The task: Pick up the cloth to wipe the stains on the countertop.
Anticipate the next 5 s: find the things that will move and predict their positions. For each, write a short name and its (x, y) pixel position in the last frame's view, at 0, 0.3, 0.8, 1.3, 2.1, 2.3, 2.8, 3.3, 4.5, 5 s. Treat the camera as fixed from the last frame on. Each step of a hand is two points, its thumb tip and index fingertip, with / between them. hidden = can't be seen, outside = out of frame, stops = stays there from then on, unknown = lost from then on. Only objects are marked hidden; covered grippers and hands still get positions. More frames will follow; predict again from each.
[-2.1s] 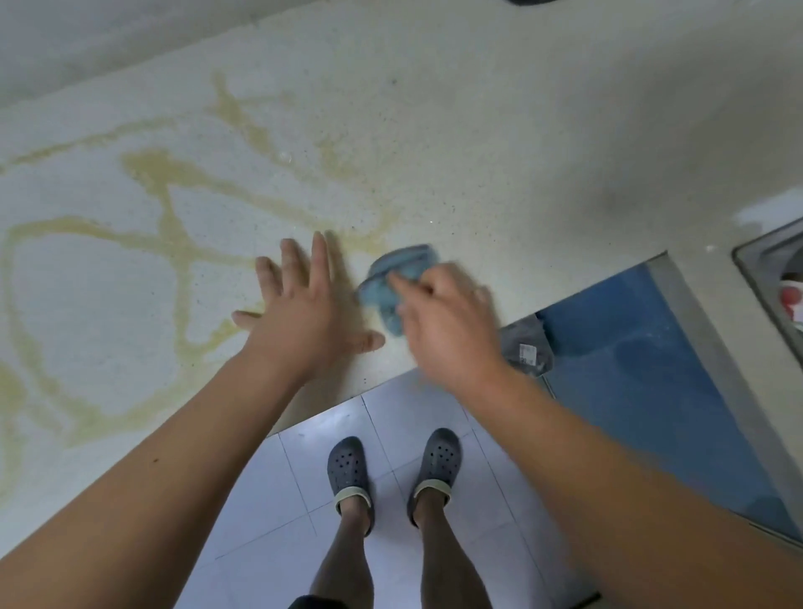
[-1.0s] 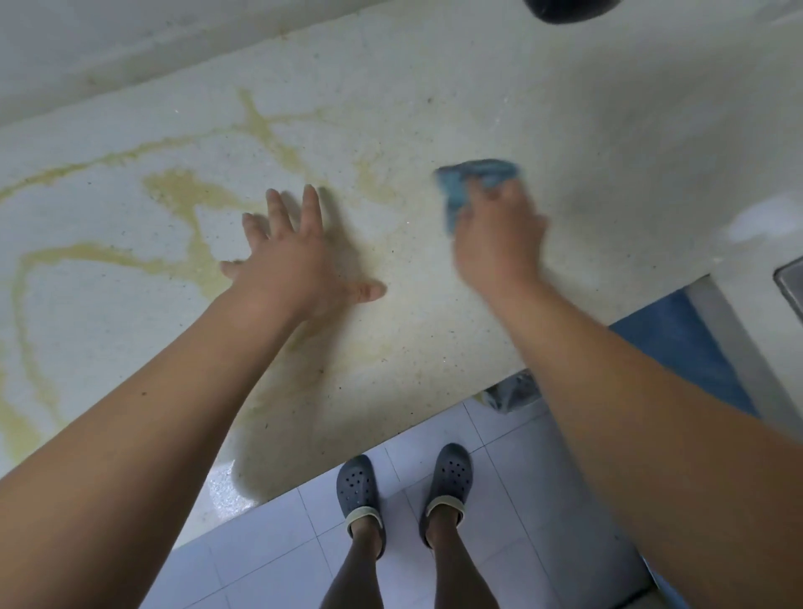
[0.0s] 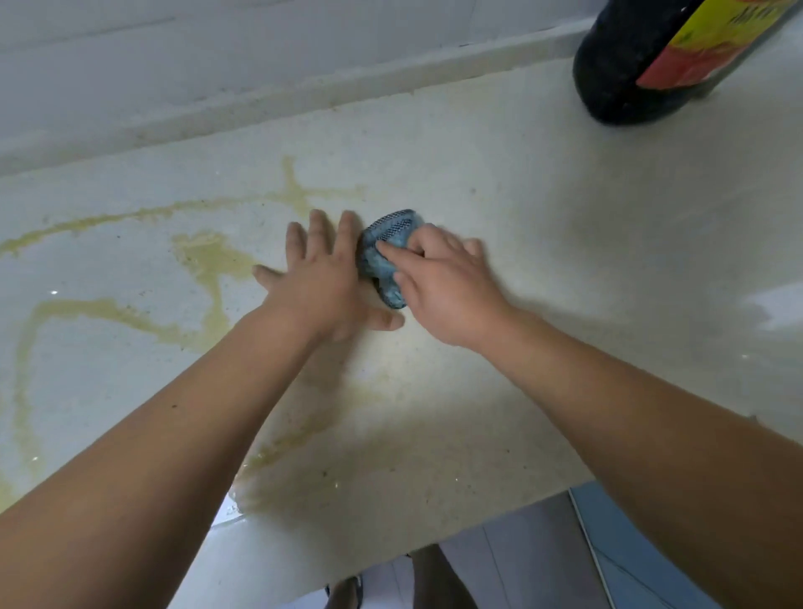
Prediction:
blue-green cleaning cloth: (390, 251) (438, 170) (272, 191) (233, 255) (350, 248) (420, 216) (458, 242) (504, 291) (425, 394) (510, 427)
left hand: (399, 322)/(343, 211) (398, 320)/(339, 206) (280, 312)/(193, 217) (268, 336)/(182, 238) (304, 338)/(220, 237) (329, 355)/(248, 243) (304, 407)/(257, 265) (317, 488)/(268, 325) (336, 529)/(281, 376) (353, 558)/(283, 404)
right hand: (399, 276)/(384, 242) (438, 193)/(434, 169) (284, 206)/(271, 180) (246, 277)/(225, 248) (348, 271)/(347, 237) (423, 234)/(428, 202) (457, 259)/(467, 235) (504, 306)/(515, 280) (435, 418)/(432, 380) (503, 449)/(517, 411)

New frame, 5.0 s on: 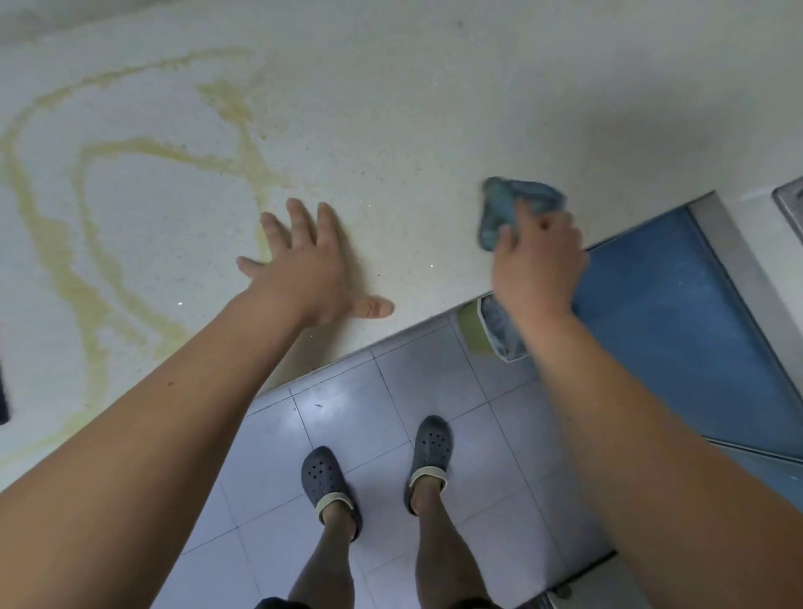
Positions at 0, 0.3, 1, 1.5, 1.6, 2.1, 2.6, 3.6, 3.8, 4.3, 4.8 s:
blue-green cleaning cloth: (514, 207) (318, 284) (282, 277) (231, 271) (316, 186) (366, 128) (273, 97) (167, 86) outside (55, 86) outside
left hand: (397, 311)/(320, 206) (322, 320)/(233, 211) (290, 347)/(202, 253) (240, 335)/(143, 230) (223, 326)/(125, 217) (220, 260)/(138, 155) (229, 234)/(149, 132) (202, 174)/(95, 93) (206, 174)/(100, 87) (79, 217)/outside (30, 239)/outside
right hand: (510, 224)/(519, 197) (327, 316)/(320, 273) (288, 301)/(286, 262) (245, 292)/(238, 256) (319, 202)/(332, 171) (358, 142)/(381, 117) (277, 121)/(278, 84) (187, 96)/(178, 67) (240, 33)/outside (68, 121)/(61, 76) outside

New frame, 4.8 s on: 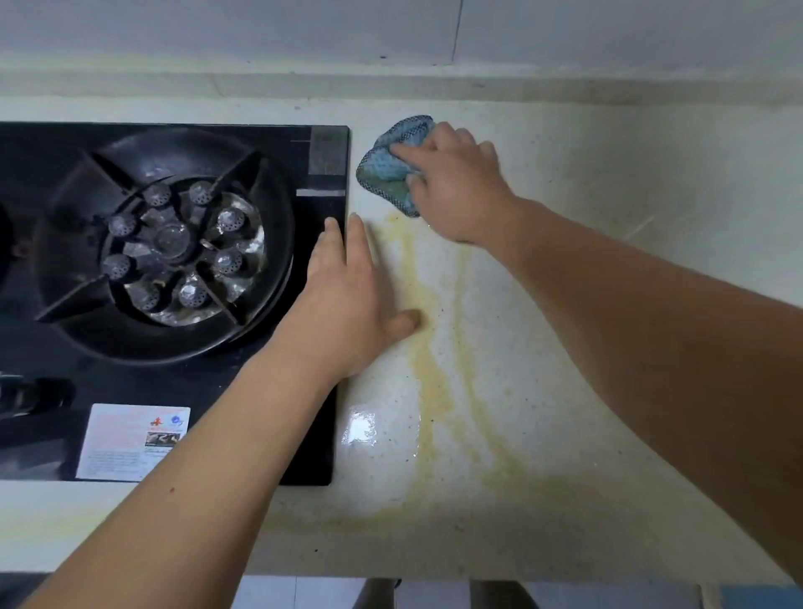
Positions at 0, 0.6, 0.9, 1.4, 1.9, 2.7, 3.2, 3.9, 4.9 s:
blue-green cleaning cloth: (397, 161) (406, 342) (427, 255) (451, 215) (564, 169) (390, 370) (376, 263) (535, 332) (612, 454)
left hand: (425, 315)/(349, 214) (350, 328)/(341, 249) (358, 324)/(348, 248) (374, 332)/(353, 260) (407, 328)/(376, 255) (404, 301)/(360, 260) (302, 335)/(301, 297) (355, 447)/(350, 413) (389, 458)/(368, 416)
right hand: (412, 172)/(396, 136) (431, 340)/(396, 341) (458, 272)/(443, 231) (489, 220)/(488, 205) (584, 190)/(589, 174) (400, 403)/(393, 372) (402, 288)/(392, 260) (551, 370)/(551, 346) (618, 501)/(618, 474)

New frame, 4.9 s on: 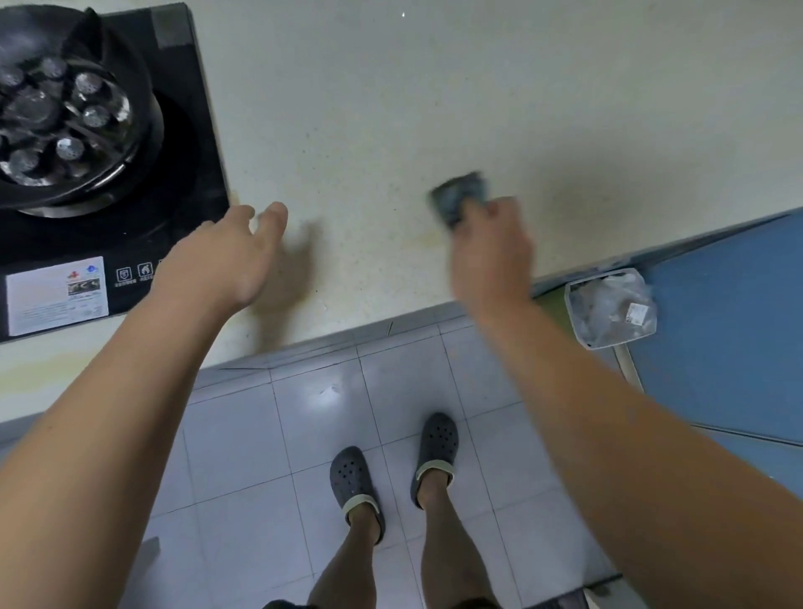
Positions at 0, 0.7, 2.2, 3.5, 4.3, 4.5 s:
blue-green cleaning cloth: (458, 200) (556, 188) outside outside outside outside
left hand: (268, 212)/(257, 215) (235, 209)/(235, 213) outside outside outside outside
right hand: (470, 231)/(470, 219) (556, 208)/(557, 212) outside outside outside outside

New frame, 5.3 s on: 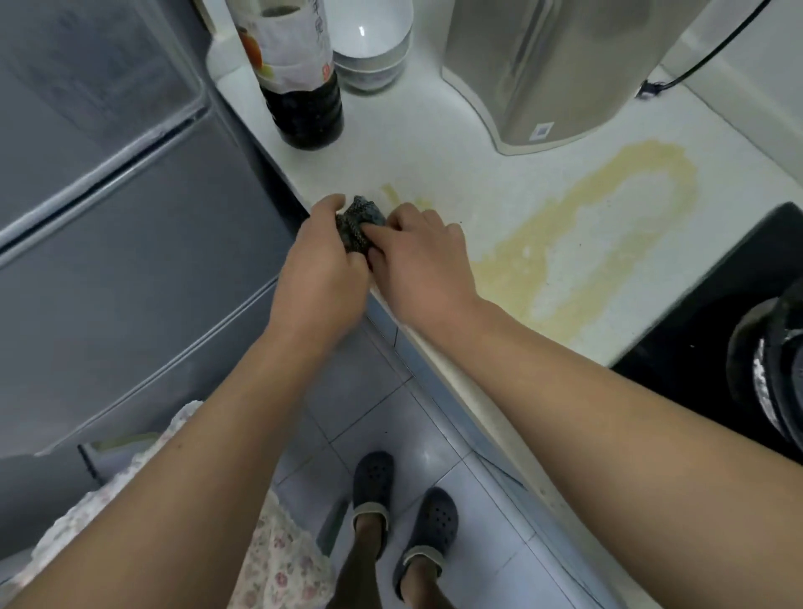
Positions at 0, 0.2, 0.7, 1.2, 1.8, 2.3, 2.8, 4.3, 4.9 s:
blue-green cleaning cloth: (360, 225) (353, 178) (403, 168) (441, 220) (416, 227) (361, 276) (502, 280) (626, 227) (505, 355)
left hand: (345, 254)/(340, 193) (332, 219)/(351, 176) (353, 191)/(345, 121) (356, 189)/(361, 138) (360, 187)/(364, 149) (348, 192)/(355, 159) (406, 188)/(394, 149) (514, 229)/(511, 160) (465, 233)/(457, 158)
right hand: (376, 245)/(373, 241) (367, 194)/(358, 188) (420, 187)/(421, 180) (462, 234)/(451, 211) (434, 237)/(422, 208) (401, 271)/(359, 274) (522, 268)/(499, 279) (642, 209)/(680, 230) (514, 361)/(500, 327)

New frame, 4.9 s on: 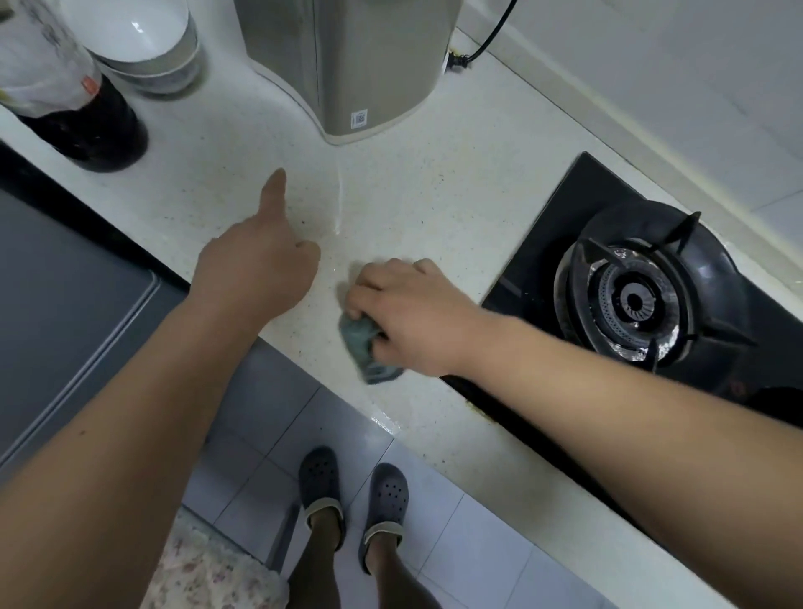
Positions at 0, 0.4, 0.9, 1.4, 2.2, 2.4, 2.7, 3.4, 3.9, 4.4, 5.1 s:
blue-green cleaning cloth: (368, 343) (517, 172) (361, 348) (463, 466) (676, 602) outside outside outside outside outside outside
left hand: (298, 236)/(271, 161) (318, 240)/(293, 165) (331, 263)/(309, 198) (482, 420)/(489, 363) outside/(693, 565) outside/(742, 598) outside outside outside outside outside
right hand: (376, 347)/(359, 317) (543, 167)/(560, 168) (379, 350)/(406, 329) (477, 479)/(481, 438) outside/(682, 585) outside outside outside outside outside outside

